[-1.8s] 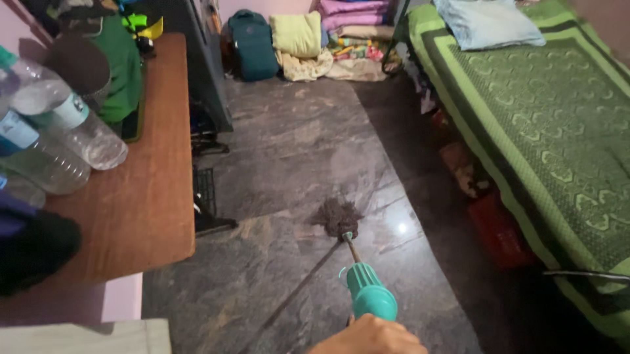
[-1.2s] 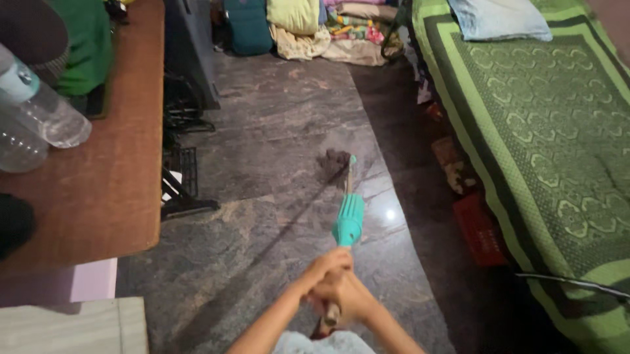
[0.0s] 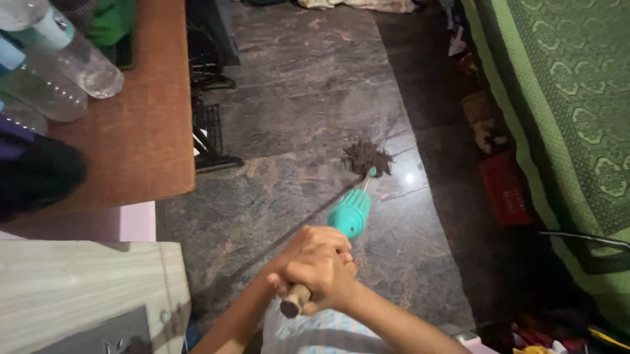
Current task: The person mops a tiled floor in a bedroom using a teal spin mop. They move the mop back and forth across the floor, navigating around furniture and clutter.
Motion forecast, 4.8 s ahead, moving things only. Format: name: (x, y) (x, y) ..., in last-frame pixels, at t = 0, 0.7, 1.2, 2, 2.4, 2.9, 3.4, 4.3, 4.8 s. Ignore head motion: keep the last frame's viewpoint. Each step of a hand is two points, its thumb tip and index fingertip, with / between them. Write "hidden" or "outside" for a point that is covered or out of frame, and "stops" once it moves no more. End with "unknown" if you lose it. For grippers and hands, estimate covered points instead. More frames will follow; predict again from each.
mop with teal wringer: (349, 214) (397, 189) (368, 274) (394, 269) (459, 209) (449, 272) outside (426, 349) (455, 267)
left hand: (329, 273)/(339, 251) (393, 244)/(386, 234) (358, 317)/(357, 312) (388, 320)/(377, 302) (435, 255)/(439, 241) (430, 323)/(418, 304) outside outside (434, 319)/(433, 307)
right hand: (275, 285)/(297, 284) (350, 256)/(357, 252) (290, 327)/(310, 348) outside (394, 270)/(399, 259) (371, 313)/(383, 315) outside outside (407, 332)/(417, 334)

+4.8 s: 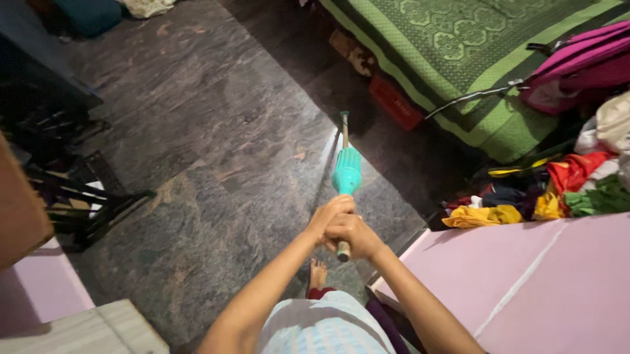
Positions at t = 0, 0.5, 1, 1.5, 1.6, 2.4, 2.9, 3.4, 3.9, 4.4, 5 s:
mop with teal wringer: (346, 174) (331, 233) (310, 307) (362, 202) (372, 187) (301, 270) (304, 280) (382, 179) (363, 198) (260, 317) (258, 264)
left hand: (353, 224)/(350, 215) (333, 283)/(317, 273) (303, 341)/(284, 340) (356, 245)/(349, 236) (367, 232)/(362, 222) (268, 326)/(273, 297) (260, 330)/(276, 306) (353, 216)/(361, 206) (332, 233)/(338, 222) outside/(225, 347) (243, 330)/(228, 324)
right hand: (327, 245)/(334, 242) (273, 322)/(280, 309) outside (296, 266)/(314, 255) (313, 237)/(333, 234) (199, 350)/(201, 333) outside/(212, 346) (319, 191)/(339, 200) (284, 227)/(292, 226) outside outside

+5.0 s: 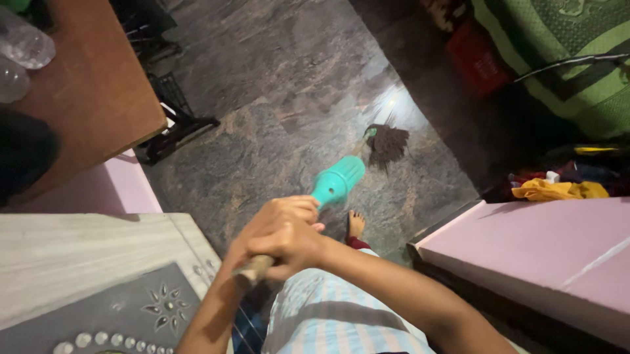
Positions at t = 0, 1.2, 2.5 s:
mop with teal wringer: (337, 181) (351, 185) (354, 79)
left hand: (315, 238)/(302, 230) (358, 238)/(346, 238) (373, 122)/(370, 124)
right hand: (258, 273)/(254, 263) (300, 285)/(322, 276) (347, 128)/(360, 130)

